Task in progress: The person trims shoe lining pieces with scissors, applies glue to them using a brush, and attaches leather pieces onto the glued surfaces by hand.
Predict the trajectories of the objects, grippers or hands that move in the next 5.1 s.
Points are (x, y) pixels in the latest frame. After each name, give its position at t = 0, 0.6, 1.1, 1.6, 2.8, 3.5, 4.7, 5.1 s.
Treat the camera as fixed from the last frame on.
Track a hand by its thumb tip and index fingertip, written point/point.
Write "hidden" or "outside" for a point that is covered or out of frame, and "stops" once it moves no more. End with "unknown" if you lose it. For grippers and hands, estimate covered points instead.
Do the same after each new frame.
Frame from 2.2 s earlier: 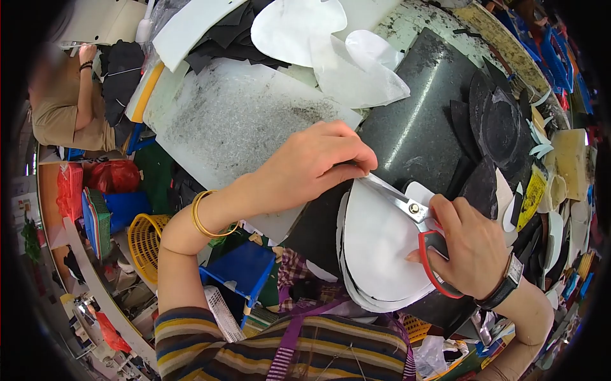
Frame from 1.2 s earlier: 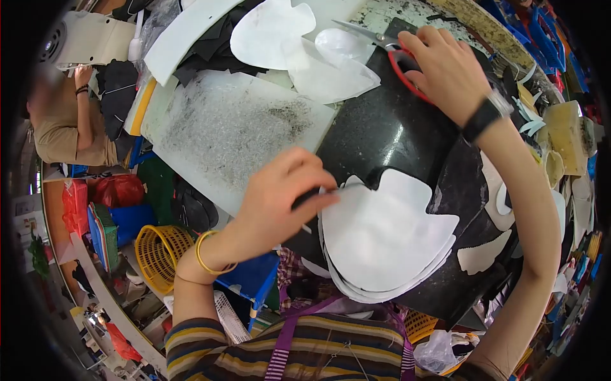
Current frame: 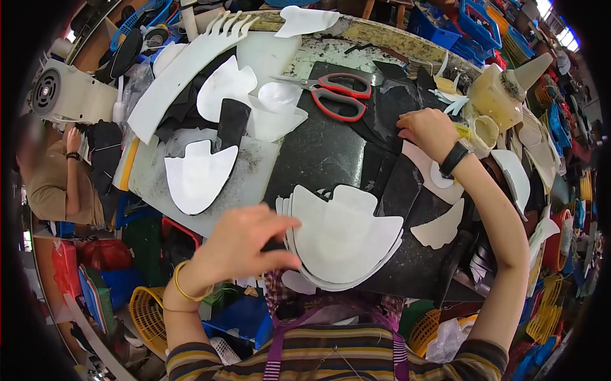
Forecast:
black leather vamp: (399, 105) (404, 41) (347, 229) (341, 218) stops
small white rounded toe patch: (440, 175) (440, 175) (445, 156) (391, 253) (385, 222) (346, 232) stops
translucent white crescent reinforcement: (274, 122) (274, 122) (274, 122) (274, 122) (274, 122) (274, 122) (318, 131) (333, 178)
left hand: (305, 257)/(296, 225) (349, 101)/(363, 57) (317, 264)/(324, 252) (381, 252)/(382, 249) (290, 308)/(268, 294) (318, 289)/(319, 269) (285, 127)/(284, 138) (313, 209)/(310, 215)
right hand: (405, 138)/(403, 124) (410, 74)/(415, 68) (447, 181)/(447, 174) (410, 250)/(410, 236) (386, 213)/(384, 194) (349, 225)/(350, 205) (334, 154)/(331, 106) (333, 227)/(331, 191)

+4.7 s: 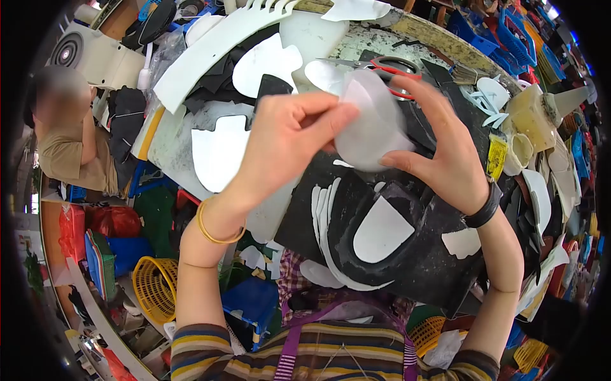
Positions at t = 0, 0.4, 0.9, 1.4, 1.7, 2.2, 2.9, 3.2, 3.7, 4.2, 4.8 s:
translucent white crescent reinforcement: (370, 122) (386, 177) (366, 174) (447, 105) (410, 115) (449, 142) (373, 244) (368, 244) (364, 236) (366, 246) (366, 246)
white vamp-shaped lining: (264, 65) (264, 65) (264, 65) (264, 65) (264, 65) (264, 65) (264, 65) (264, 65) (264, 65) (270, 62) (277, 74)
left hand: (346, 113)/(341, 124) (371, 207)/(364, 213) (379, 197)/(383, 202) (244, 170)/(267, 184) (423, 156)/(384, 160) (282, 150)/(277, 179) (352, 243)/(329, 241) (343, 233)/(306, 228) (332, 302)/(341, 283) (256, 78)/(240, 66) (265, 59)/(260, 49)
right hand: (392, 150)/(397, 100) (387, 228)/(396, 191) (404, 218)/(403, 194) (471, 113)/(465, 117) (439, 147)/(438, 137) (481, 147)/(484, 143) (382, 261)/(387, 258) (380, 248)/(396, 249) (379, 245)/(401, 240) (381, 239)/(402, 203) (351, 189)/(348, 170)

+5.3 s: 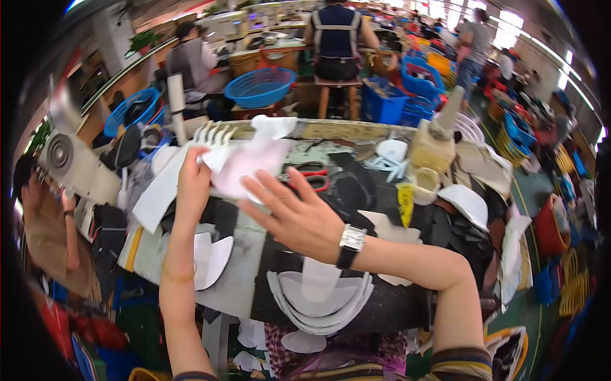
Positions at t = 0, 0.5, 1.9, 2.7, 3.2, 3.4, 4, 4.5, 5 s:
white vamp-shaped lining: (248, 167) (305, 218) (249, 321) (316, 285) (321, 286) (325, 278) (322, 284) (321, 252) (321, 252)
left hand: (212, 162)/(215, 155) (260, 251)/(269, 257) (164, 306)/(197, 271) (284, 265)/(267, 240) (287, 276)/(281, 253) (308, 297)/(320, 280) (291, 280)/(303, 277) (308, 308)/(317, 297) (331, 188)/(341, 167)
right hand: (278, 230)/(247, 203) (300, 272)/(277, 244) (304, 286)/(289, 272) (344, 282)/(347, 283) (343, 277)/(348, 281) (345, 276)/(350, 280) (354, 274)/(355, 273) (358, 229)/(361, 217) (363, 168)/(367, 162)

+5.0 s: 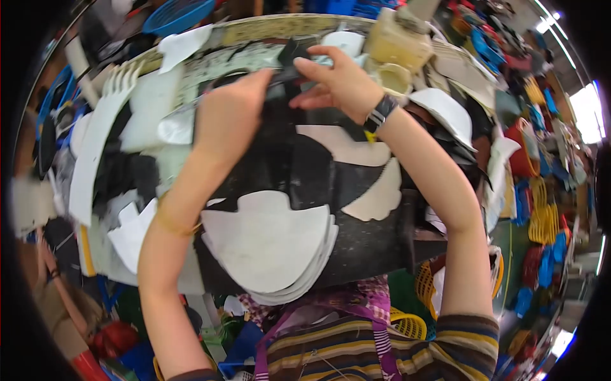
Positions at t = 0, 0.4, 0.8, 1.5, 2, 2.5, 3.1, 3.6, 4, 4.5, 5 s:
black leather vamp: (280, 93) (272, 241) (266, 239) stops
small white rounded toe patch: (342, 43) (342, 43) (334, 44) (285, 208) (296, 218) (269, 314) (280, 246) (262, 243) (264, 244) (264, 245) (268, 233)
tan backing paper piece: hidden hidden hidden (245, 209) (186, 321) hidden hidden hidden hidden hidden hidden
left hand: (254, 102)/(265, 69) (256, 275)/(266, 258) (258, 306)/(253, 257) (232, 211)/(243, 220) (191, 329)/(192, 316) (214, 310)/(227, 314) (265, 339)/(248, 334) (262, 315)/(255, 294) (263, 313)/(257, 294) (267, 313)/(257, 292) (282, 275)/(280, 263)
right hand: (300, 65)/(308, 58) (380, 132)/(374, 135) (339, 33)/(338, 35) (295, 197)/(290, 199) (317, 210)/(306, 219) (283, 312)/(284, 313) (262, 222)/(262, 211) (249, 233)/(250, 221) (252, 232)/(252, 220) (264, 231)/(249, 210) (498, 160)/(504, 156)

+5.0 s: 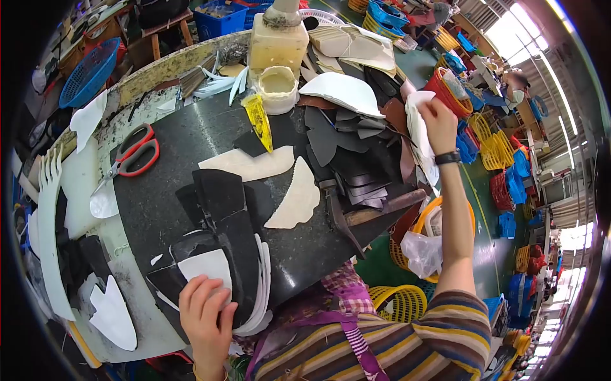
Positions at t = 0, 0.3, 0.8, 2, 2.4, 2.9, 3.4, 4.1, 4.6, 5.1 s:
translucent white crescent reinforcement: (420, 133) (421, 135) (321, 128) (109, 242) (118, 193) (106, 223) (215, 303) (220, 298) (224, 294) (216, 300)
translucent white crescent sheet: hidden hidden hidden hidden (111, 217) (87, 241) stops
left hand: (233, 306)/(225, 296) (231, 303)/(224, 296) (267, 245)/(286, 238) (115, 244)/(123, 243) (69, 281)/(73, 265) (94, 222)/(115, 207) (181, 301)/(164, 275) (205, 350)/(190, 335) (235, 325)/(230, 313) (180, 321)/(163, 279)
right hand: (413, 115)/(419, 109) (426, 141)/(427, 133) (387, 158)/(378, 131) (123, 234)/(113, 225) (122, 158)/(127, 160) (132, 231)/(125, 229) (221, 284)/(230, 280) (226, 282)/(232, 273) (238, 271)/(236, 258) (233, 281)/(228, 260)

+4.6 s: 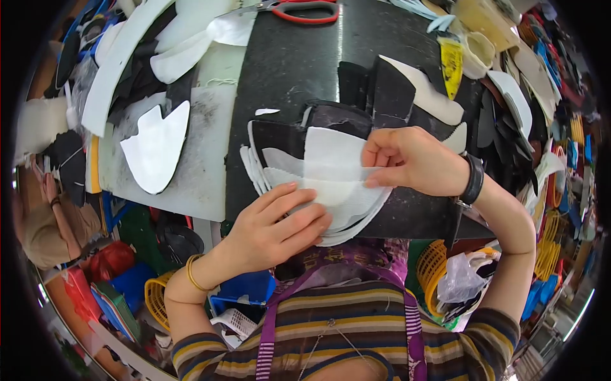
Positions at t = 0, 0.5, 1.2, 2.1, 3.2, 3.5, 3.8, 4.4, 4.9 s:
translucent white crescent reinforcement: (329, 195) (319, 197) (325, 196) (332, 199) (320, 206) (320, 206) (320, 206) (320, 206) hidden
white vamp-shaped lining: hidden hidden hidden hidden (422, 86) (361, 117) (326, 129) (315, 133) (325, 196)
left hand: (312, 234)/(323, 219) (286, 201)/(292, 135) (278, 166)/(278, 132) (310, 241)/(331, 213) (277, 161)/(276, 134) (289, 173)/(285, 154) (291, 171)/(283, 160) (272, 153)/(262, 134) (257, 138)/(292, 143)
right hand: (370, 182)/(373, 167) (360, 189)/(367, 165) (364, 185)/(367, 183) (367, 192)/(367, 176) (461, 155)/(446, 116) (379, 177)/(348, 150) (356, 170)/(327, 140) (350, 172)/(320, 145) (402, 190)/(403, 198)

